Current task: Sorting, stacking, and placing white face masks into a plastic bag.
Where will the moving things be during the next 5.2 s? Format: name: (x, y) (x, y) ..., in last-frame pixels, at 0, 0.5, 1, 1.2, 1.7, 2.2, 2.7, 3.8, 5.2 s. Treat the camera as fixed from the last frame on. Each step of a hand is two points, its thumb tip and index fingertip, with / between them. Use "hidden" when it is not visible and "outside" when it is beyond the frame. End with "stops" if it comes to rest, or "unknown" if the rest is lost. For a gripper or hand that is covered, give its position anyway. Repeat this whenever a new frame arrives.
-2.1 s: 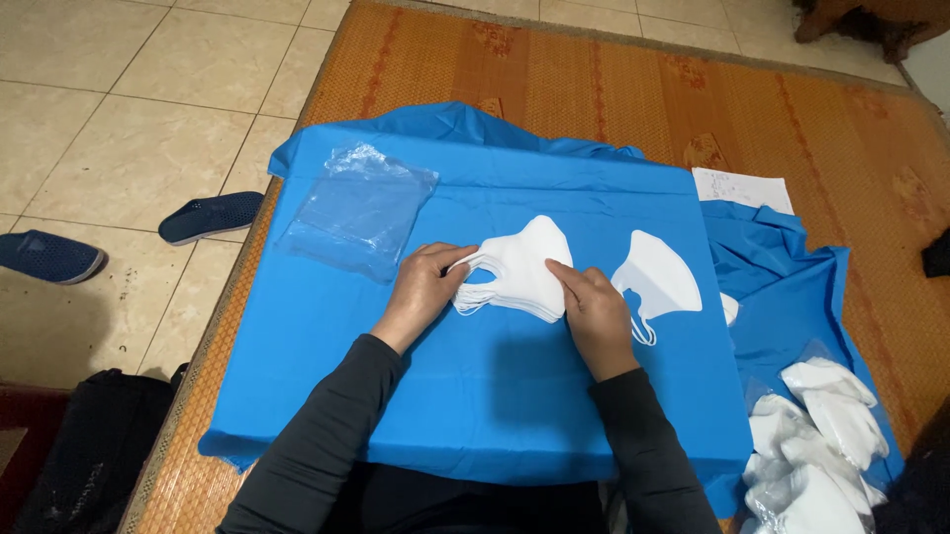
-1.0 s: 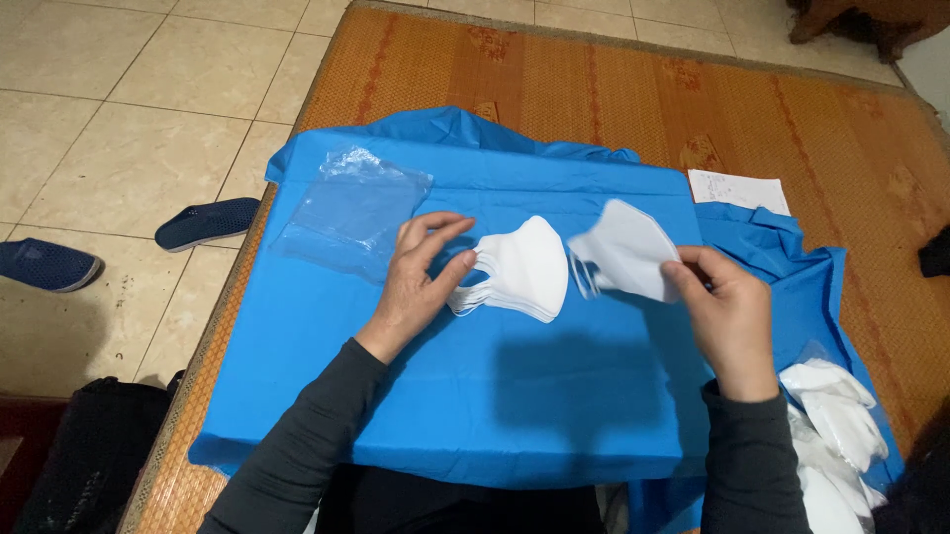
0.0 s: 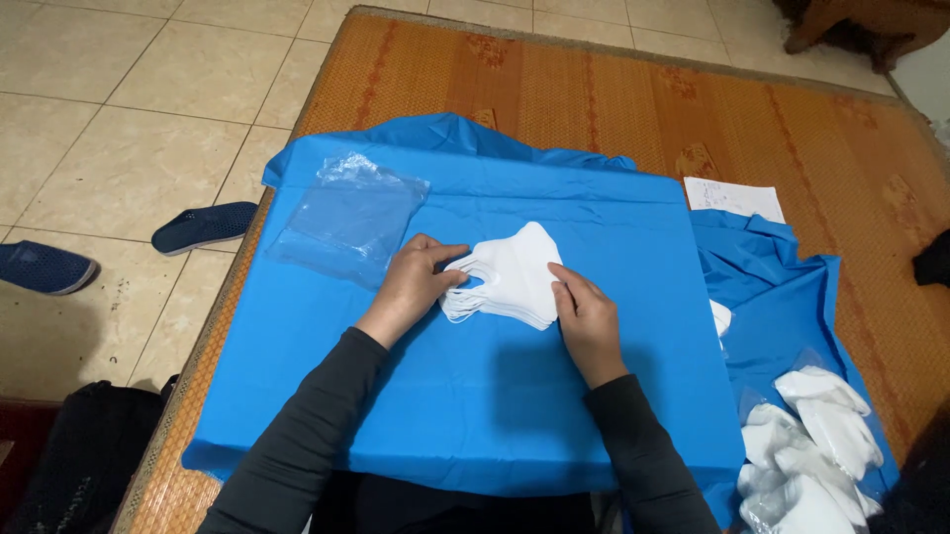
stack of white face masks: (514, 288) (520, 281) (519, 288) (502, 317) (480, 318) (491, 324) (489, 327) (480, 374) (468, 359)
clear plastic bag: (347, 221) (347, 221) (347, 221) (347, 221) (347, 221) (347, 221) (347, 221) (347, 221) (481, 260)
left hand: (463, 279)/(465, 250) (531, 270)/(497, 248) (521, 297)/(502, 269) (503, 331)/(507, 308) (493, 351)/(492, 299) (496, 350)/(493, 313) (496, 352)/(489, 315) (434, 403)/(423, 356) (455, 294)/(449, 288)
right hand: (560, 283)/(552, 260) (560, 287)/(551, 265) (541, 312)/(580, 257) (522, 359)/(545, 293) (500, 355)/(540, 297) (504, 374)/(549, 305) (506, 384)/(527, 313) (523, 365)/(514, 345) (493, 350)/(492, 333)

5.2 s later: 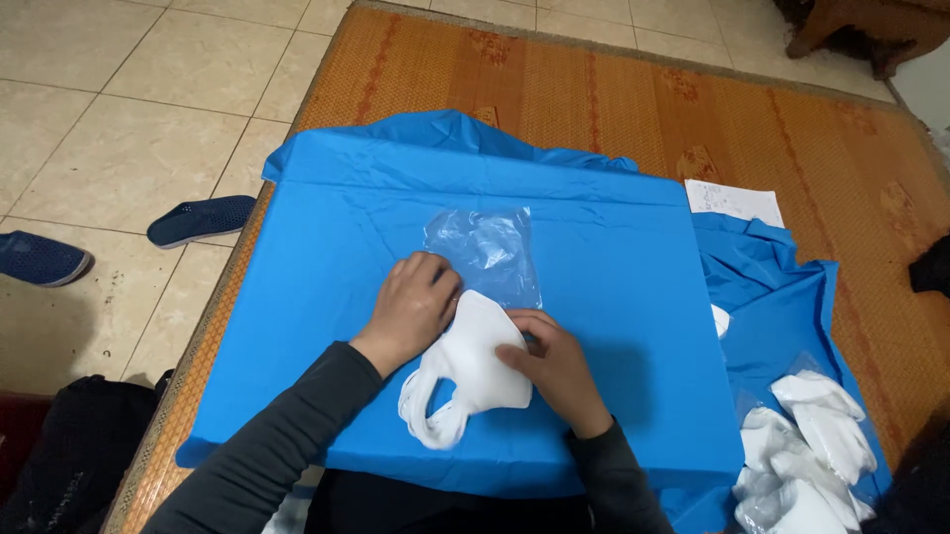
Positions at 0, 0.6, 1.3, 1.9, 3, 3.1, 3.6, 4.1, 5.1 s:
stack of white face masks: (475, 360) (476, 353) (485, 338) (478, 324) (483, 250) (481, 241) (470, 235) (472, 232) (479, 236)
left hand: (457, 291)/(451, 285) (464, 284)/(454, 277) (469, 321)/(457, 295) (463, 312)/(457, 293) (442, 308)/(429, 267) (444, 311)/(425, 261) (415, 297)/(416, 258) (460, 285)/(433, 239) (453, 258)/(457, 224)
right hand: (495, 348)/(494, 331) (501, 340)/(495, 313) (509, 326)/(511, 298) (502, 360)/(484, 309) (501, 270)/(467, 216) (492, 259)/(463, 206) (488, 284)/(481, 242) (487, 286)/(489, 243) (494, 266)/(484, 241)

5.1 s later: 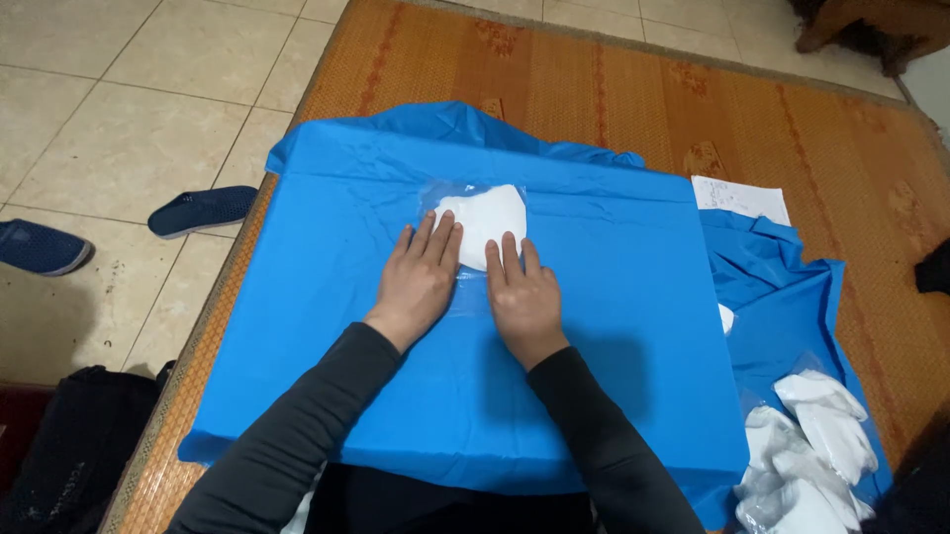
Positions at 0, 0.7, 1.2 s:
left hand: (455, 257)/(460, 223) (435, 288)/(441, 271) (446, 277)/(437, 282)
right hand: (497, 266)/(487, 240) (464, 352)/(456, 314) (538, 339)/(502, 296)

